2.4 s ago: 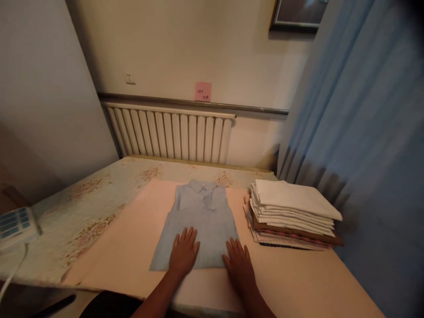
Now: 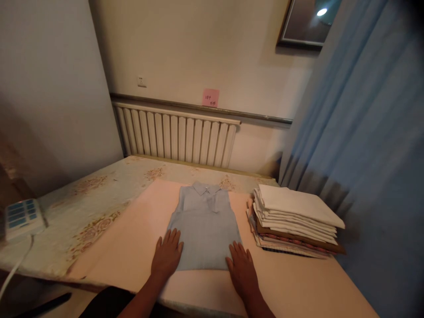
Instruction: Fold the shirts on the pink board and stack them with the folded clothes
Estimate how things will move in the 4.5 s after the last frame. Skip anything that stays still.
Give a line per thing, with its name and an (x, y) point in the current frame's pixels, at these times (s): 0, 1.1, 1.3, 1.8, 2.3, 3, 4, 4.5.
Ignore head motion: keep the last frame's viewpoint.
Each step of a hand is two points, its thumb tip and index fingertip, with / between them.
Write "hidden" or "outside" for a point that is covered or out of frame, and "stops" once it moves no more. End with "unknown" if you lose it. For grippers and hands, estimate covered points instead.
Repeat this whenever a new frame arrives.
right hand: (228, 259)/(229, 247) (229, 259)/(229, 247) (229, 259)/(229, 247) (229, 259)/(230, 248) (229, 259)/(230, 247) (229, 259)/(230, 248) (195, 271)/(196, 250) (227, 266)/(215, 251)

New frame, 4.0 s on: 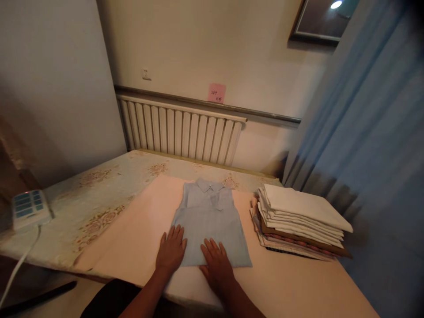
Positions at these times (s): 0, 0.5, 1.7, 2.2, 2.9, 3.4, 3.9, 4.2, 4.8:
light blue collared shirt: (208, 225) (208, 225) (214, 265) (212, 238) (214, 239) stops
left hand: (185, 239)/(184, 228) (188, 251)/(189, 235) (150, 285)/(157, 277) (187, 204)/(186, 208) (202, 239)/(204, 230) (199, 244)/(200, 233) stops
right hand: (199, 267)/(200, 246) (230, 264)/(219, 248) (288, 296)/(283, 295) (245, 211)/(243, 212) (248, 232)/(248, 225) (253, 248)/(254, 238) (259, 257)/(255, 246) (256, 251)/(254, 244) (222, 253)/(223, 239)

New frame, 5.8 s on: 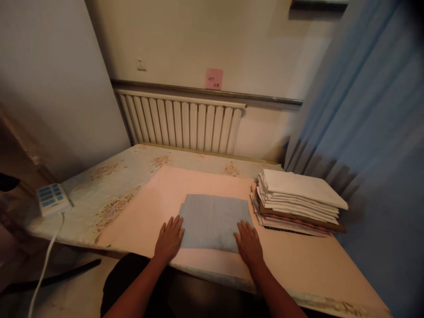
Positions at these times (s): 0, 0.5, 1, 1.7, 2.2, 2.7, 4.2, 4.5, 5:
left hand: (183, 230)/(183, 218) (169, 230)/(170, 223) stops

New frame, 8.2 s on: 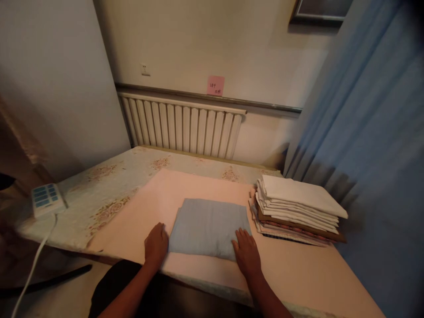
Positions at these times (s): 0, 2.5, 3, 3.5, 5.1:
left hand: (163, 230)/(165, 223) (184, 223)/(183, 225) (184, 226)/(182, 226) (183, 232)/(182, 231) (233, 260)/(234, 240)
right hand: (234, 241)/(236, 232) (243, 234)/(243, 238) (243, 238)/(244, 238) (244, 241)/(244, 239) unknown

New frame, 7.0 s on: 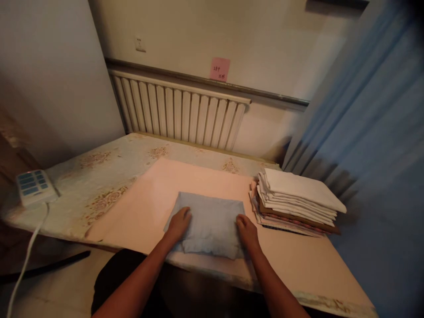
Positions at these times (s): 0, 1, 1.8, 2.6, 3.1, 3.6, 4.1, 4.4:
left hand: (191, 214)/(192, 211) (187, 256)/(190, 244) (184, 250)/(186, 252) (207, 234)/(207, 221) (191, 230)/(188, 217) (204, 213)/(202, 203) (189, 209)/(186, 200) (186, 212)/(183, 204)
right hand: (237, 219)/(236, 216) (233, 261)/(227, 246) (238, 256)/(225, 250) (211, 238)/(209, 226) (227, 240)/(228, 227) stops

